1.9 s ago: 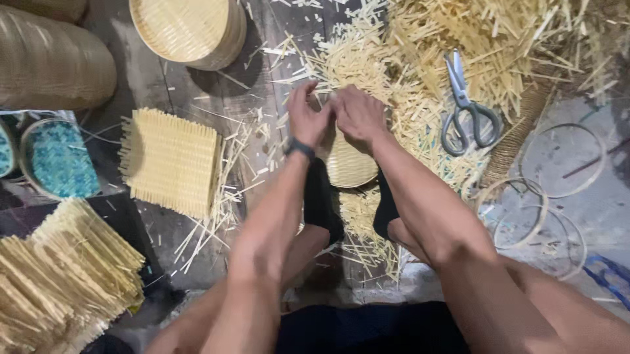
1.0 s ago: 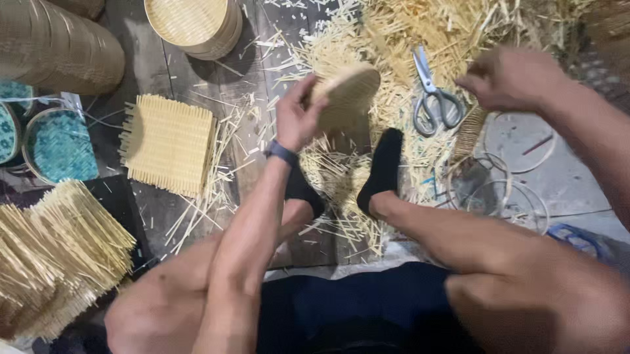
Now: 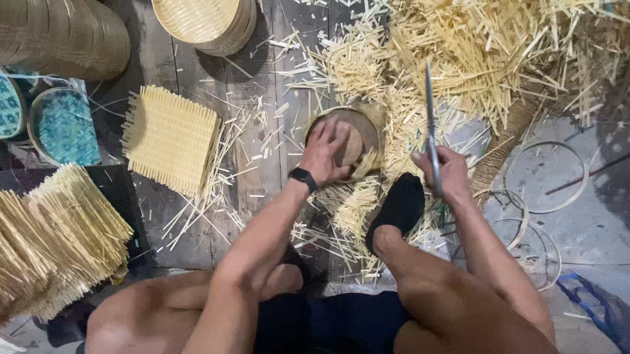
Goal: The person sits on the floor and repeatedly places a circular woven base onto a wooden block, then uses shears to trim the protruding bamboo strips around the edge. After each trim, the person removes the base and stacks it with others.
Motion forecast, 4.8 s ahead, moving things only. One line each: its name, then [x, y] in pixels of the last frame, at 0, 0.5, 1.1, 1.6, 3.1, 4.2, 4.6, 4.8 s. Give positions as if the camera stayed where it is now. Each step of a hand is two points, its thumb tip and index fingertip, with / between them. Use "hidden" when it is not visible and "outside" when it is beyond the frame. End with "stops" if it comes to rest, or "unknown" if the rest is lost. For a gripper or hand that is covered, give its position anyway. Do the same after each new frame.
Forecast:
gray metal shears: [431, 138] [396, 150] [404, 135] [392, 130] [389, 125] [390, 124] [392, 124] [417, 122]
left hand: [350, 171]/[351, 123] [346, 164]/[330, 123] [351, 166]/[342, 123] [362, 170]/[341, 122] [352, 172]/[339, 120] [343, 177]/[356, 128] [352, 173]/[355, 125] [347, 165]/[343, 119]
right hand: [414, 156]/[425, 168] [382, 168]/[395, 173] [408, 143]/[425, 136] [403, 151]/[420, 130] [397, 146]/[427, 139] [405, 142]/[422, 125] [409, 146]/[418, 126] [421, 139]/[434, 136]

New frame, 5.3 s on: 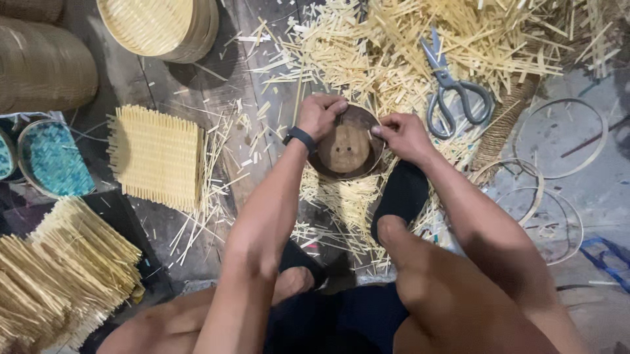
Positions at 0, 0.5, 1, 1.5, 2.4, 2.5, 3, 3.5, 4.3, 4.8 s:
round woven bamboo tray: [345, 141] [348, 140] [353, 119] [345, 125] [358, 127] [360, 130] [353, 129] [351, 107] [308, 135] [306, 131]
round wooden block with handle: [345, 145] [348, 142] [352, 139] [351, 141] [361, 142] [361, 145] [356, 148] [363, 116] [421, 102] [451, 112]
left hand: [344, 103]/[343, 98] [342, 100]/[340, 95] [323, 133]/[324, 115] [331, 141]/[323, 110] [330, 152]/[331, 127] [331, 151]/[335, 131] [340, 140]/[339, 119] [334, 113]/[334, 102] [267, 127]/[268, 126] [257, 151]/[254, 144]
right hand: [376, 130]/[379, 127] [375, 124]/[379, 127] [365, 133]/[371, 86] [358, 129]/[357, 109] [369, 139]/[372, 111] [365, 147]/[366, 114] [358, 141]/[360, 118] [349, 139]/[381, 103] [410, 122]/[447, 74] [429, 134]/[457, 88]

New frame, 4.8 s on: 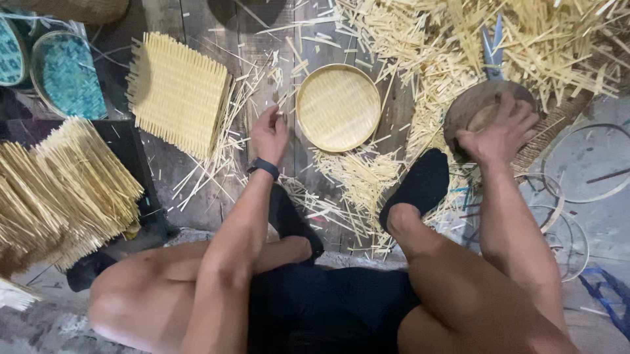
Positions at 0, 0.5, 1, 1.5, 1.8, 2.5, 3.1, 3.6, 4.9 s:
round woven bamboo tray: [338, 107] [353, 104] outside outside outside stops
round wooden block with handle: [489, 118] [486, 125] [483, 121] [486, 123] [448, 105] [366, 101] hidden hidden hidden
square woven bamboo mat: [178, 94] [178, 94] [178, 94] [178, 94] [178, 94] [186, 89] [363, 102] [361, 98] [364, 123]
thin bamboo hoop: [591, 163] [591, 163] [591, 163] [591, 163] [591, 163] [591, 163] [591, 163] [591, 163] [390, 155]
left hand: [283, 118]/[281, 110] [302, 126]/[319, 118] outside outside [323, 52]/[302, 32] [224, 114]/[203, 105] [355, 153]/[366, 142] [316, 105]/[310, 103] [324, 74]/[350, 84]
right hand: [462, 135]/[504, 94] [461, 139]/[499, 99] [456, 138]/[499, 98] [460, 140]/[500, 99] [458, 116]/[470, 80] [408, 134]/[403, 137] [406, 106]/[401, 100] [398, 106]/[409, 95] [519, 160]/[544, 128]

